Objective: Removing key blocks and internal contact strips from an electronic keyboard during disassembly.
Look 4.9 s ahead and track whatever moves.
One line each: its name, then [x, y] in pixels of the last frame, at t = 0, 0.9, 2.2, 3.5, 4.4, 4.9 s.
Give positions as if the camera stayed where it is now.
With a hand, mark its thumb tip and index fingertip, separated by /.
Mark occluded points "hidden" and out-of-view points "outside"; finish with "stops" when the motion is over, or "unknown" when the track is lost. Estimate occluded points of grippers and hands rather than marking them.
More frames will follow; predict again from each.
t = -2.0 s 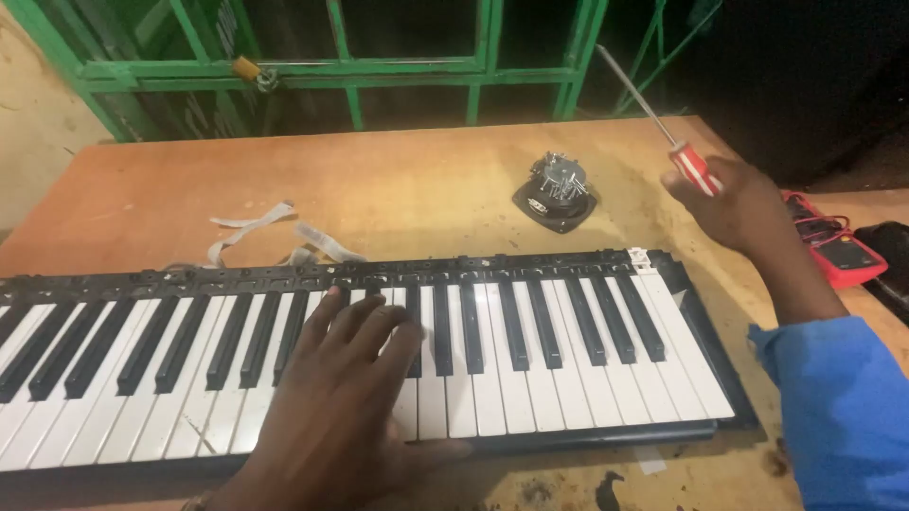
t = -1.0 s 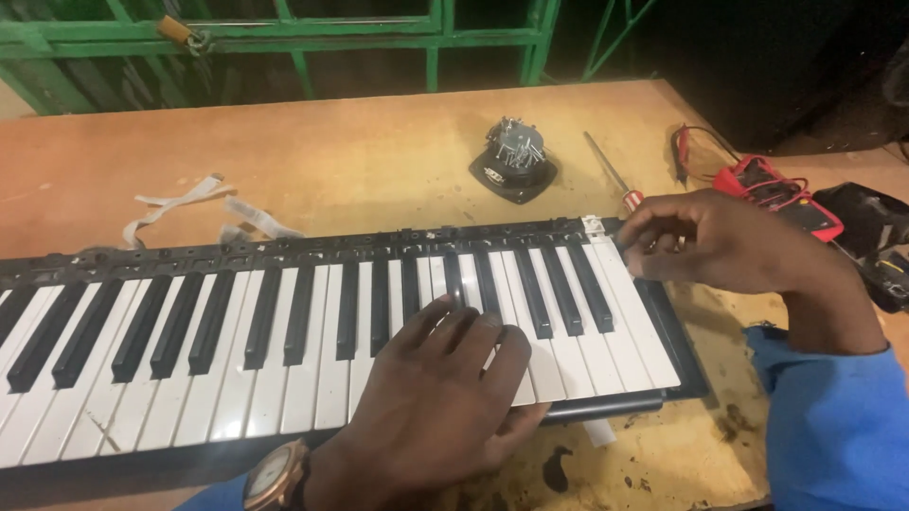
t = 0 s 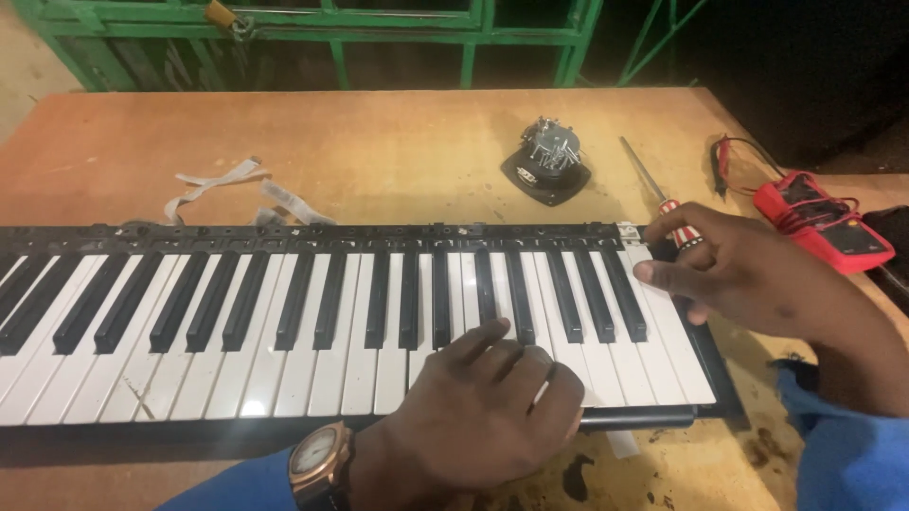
octave block of black and white keys: [568, 312] [568, 312] [568, 312] [545, 311] stops
left hand: [566, 379]/[543, 391] [505, 295]/[498, 266] [461, 236]/[482, 237] [456, 240]/[455, 237] [476, 237]/[456, 239] [488, 225]/[459, 234]
right hand: [636, 268]/[648, 252] [634, 225]/[639, 217] [599, 215]/[596, 226] [593, 219]/[590, 230] [595, 214]/[598, 231] [623, 235]/[596, 229]

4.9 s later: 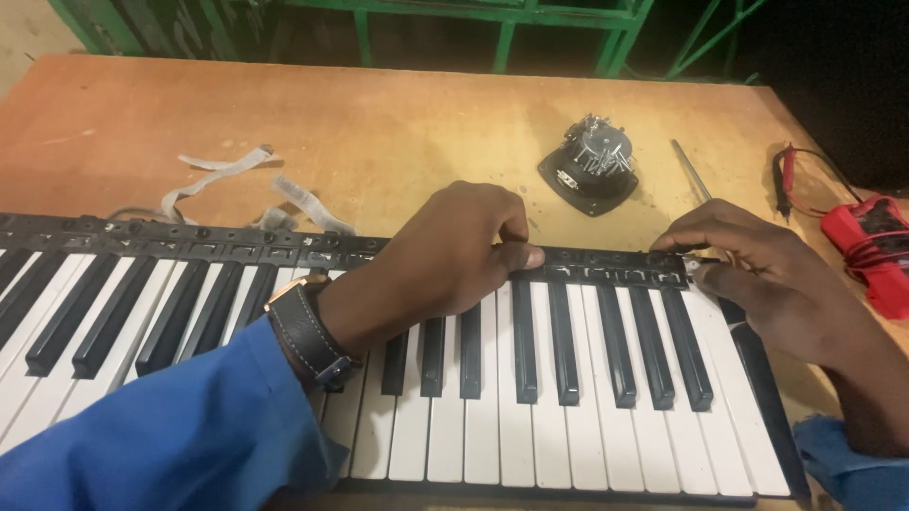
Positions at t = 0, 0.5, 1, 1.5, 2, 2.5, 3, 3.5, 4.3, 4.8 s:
octave block of black and white keys: [602, 366] [608, 369] [609, 373] [614, 378] [612, 384] [613, 380] [617, 381] [628, 373] [611, 210] [599, 220]
single white key: [737, 383] [737, 383] [737, 383] [737, 383] [737, 383] [737, 383] [737, 383] [737, 383] [740, 403] [741, 403]
left hand: [541, 251]/[506, 260] [540, 252]/[514, 258] [543, 251]/[487, 258] [544, 254]/[508, 262] [554, 254]/[520, 258] [559, 253]/[531, 255] [557, 260]/[540, 263] [589, 241]/[526, 267] [475, 85]/[495, 141] [474, 93]/[498, 144]
right hand: [694, 271]/[658, 257] [662, 246]/[659, 266] [706, 219]/[653, 252] [721, 215]/[657, 261] [717, 223]/[671, 262] [691, 261]/[662, 254] [683, 256]/[649, 253] [700, 240]/[664, 248] [691, 334]/[754, 380] [710, 364]/[718, 343]

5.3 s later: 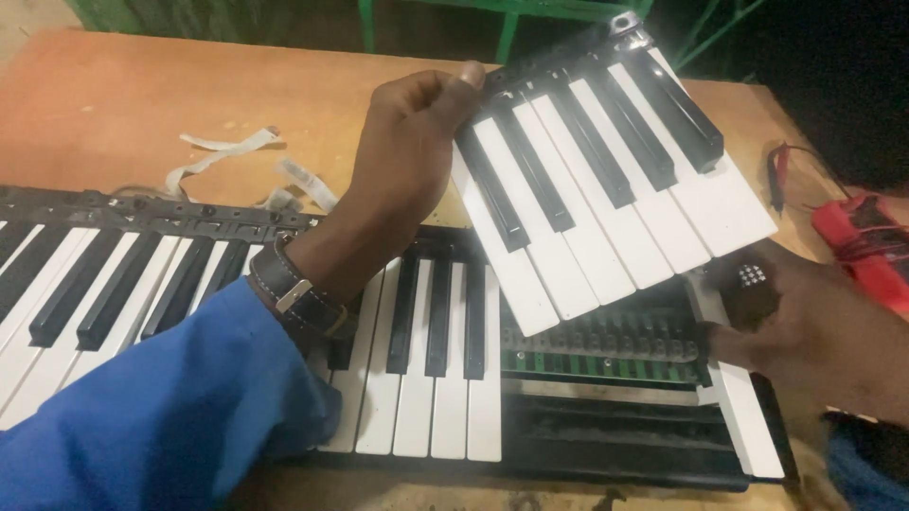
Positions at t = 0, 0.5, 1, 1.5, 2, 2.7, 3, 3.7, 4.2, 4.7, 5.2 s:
octave block of black and white keys: [596, 177] [593, 179] [592, 177] [594, 186] [587, 250] [602, 301] [607, 302] [613, 307] [619, 315] [623, 318] [626, 321]
single white key: [734, 380] [729, 375] [730, 372] [747, 386] [780, 291] [743, 316] [750, 316] [763, 321] [781, 335] [792, 349] [785, 352]
left hand: [472, 68]/[489, 116] [472, 66]/[484, 123] [469, 66]/[487, 110] [477, 71]/[487, 124] [528, 112]/[500, 165] [561, 149]/[507, 189] [566, 151]/[530, 197] [578, 153]/[544, 199] [584, 154]/[573, 196] [592, 162]/[586, 198] [594, 177]/[589, 209]
right hand: [696, 345]/[707, 301] [693, 331]/[718, 292] [708, 319]/[712, 255] [679, 318]/[714, 295] [800, 210]/[794, 184] [751, 214]/[727, 230] [766, 216]/[751, 243] [787, 213]/[770, 258] [823, 221]/[809, 190] [810, 232]/[771, 237] [793, 229]/[786, 286]

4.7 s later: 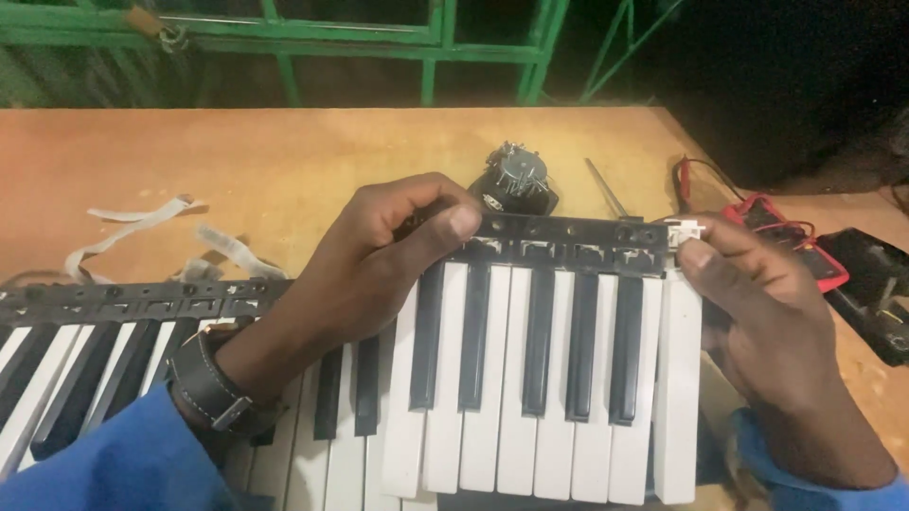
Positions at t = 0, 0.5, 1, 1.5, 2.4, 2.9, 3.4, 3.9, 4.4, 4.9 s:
screwdriver with red and white handle: [618, 204] [618, 204] [618, 204] [618, 204] [618, 204] [618, 204] [618, 204] [618, 204] [618, 204] [625, 243]
octave block of black and white keys: [525, 355] [527, 357] [523, 340] [517, 316] [510, 254] [616, 185] [672, 161] [619, 189] [612, 192] [608, 193]
single white key: [680, 361] [679, 362] [677, 331] [675, 310] [644, 218] [753, 158] [763, 145] [699, 172] [691, 192] [674, 194]
left hand: [472, 214]/[482, 242] [475, 227]/[485, 252] [465, 209]/[483, 233] [446, 188]/[465, 212] [410, 147]/[428, 173] [388, 127]/[420, 128] [434, 167]/[450, 178] [440, 168]/[455, 182] [440, 172]/[457, 187] [489, 233]/[489, 209]
right hand: [688, 247]/[661, 254] [678, 244]/[682, 296] [700, 249]/[702, 211] [677, 267]/[643, 273] [602, 307]/[595, 249] [720, 244]/[730, 208] [734, 187]/[730, 176] [692, 188]/[679, 188] [706, 217]/[713, 200] [648, 262]/[677, 256]

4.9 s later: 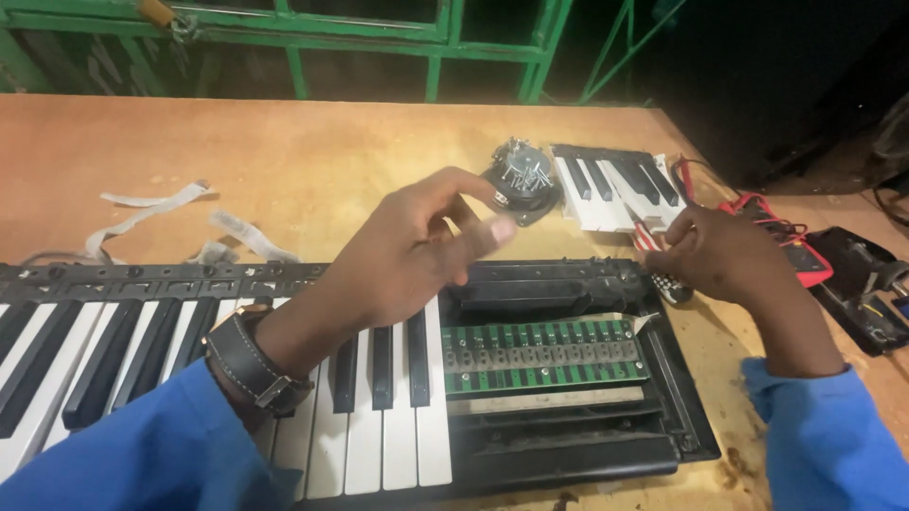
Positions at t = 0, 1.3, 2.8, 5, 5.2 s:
screwdriver with red and white handle: [642, 233] [710, 354] hidden [693, 371] [693, 371]
small black speaker with screws on its magnet: [521, 182] [521, 182] [463, 189] [714, 408] [714, 408]
left hand: [510, 224]/[504, 204] outside/[522, 427] [423, 283]/[418, 255] [383, 247]/[384, 260] [333, 439]/[370, 253]
right hand: [647, 259]/[675, 253] [695, 317]/[693, 307] [484, 230]/[495, 216] [746, 263]/[795, 244] [584, 383]/[577, 218]

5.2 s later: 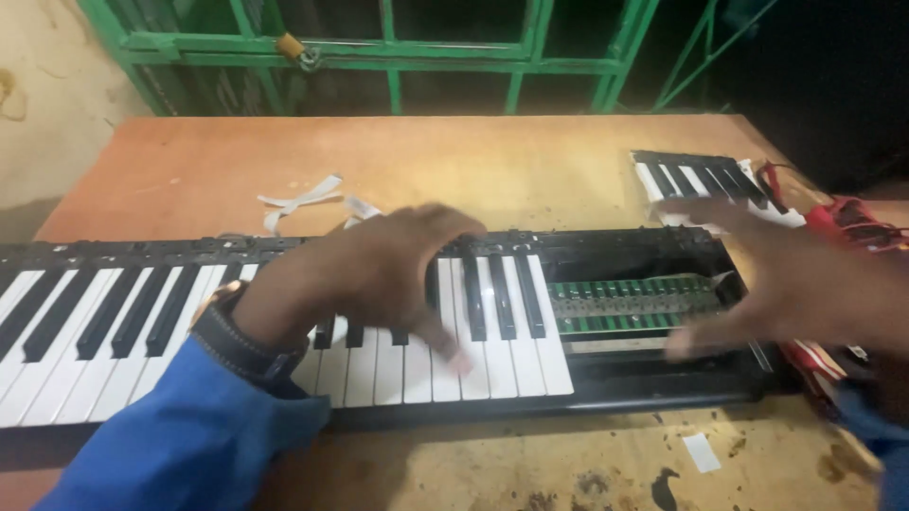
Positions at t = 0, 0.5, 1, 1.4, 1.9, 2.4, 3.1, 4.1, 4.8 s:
electronic keyboard keybed: [320, 341] [330, 332] [339, 333] stops
left hand: [463, 372]/[481, 231] [414, 422]/[473, 259] [409, 413]/[468, 259] [418, 348]/[433, 215] [407, 211]/[408, 232] [406, 215]/[420, 232] [403, 218]/[406, 236] [431, 204]/[420, 231] [430, 213]/[410, 255]
right hand: [671, 356]/[662, 207] [570, 405]/[511, 258] [579, 399]/[520, 275] [570, 381]/[523, 243] [499, 218]/[505, 230] [503, 220]/[517, 235] [506, 222]/[522, 239] [506, 201]/[521, 232] [533, 172]/[530, 204]

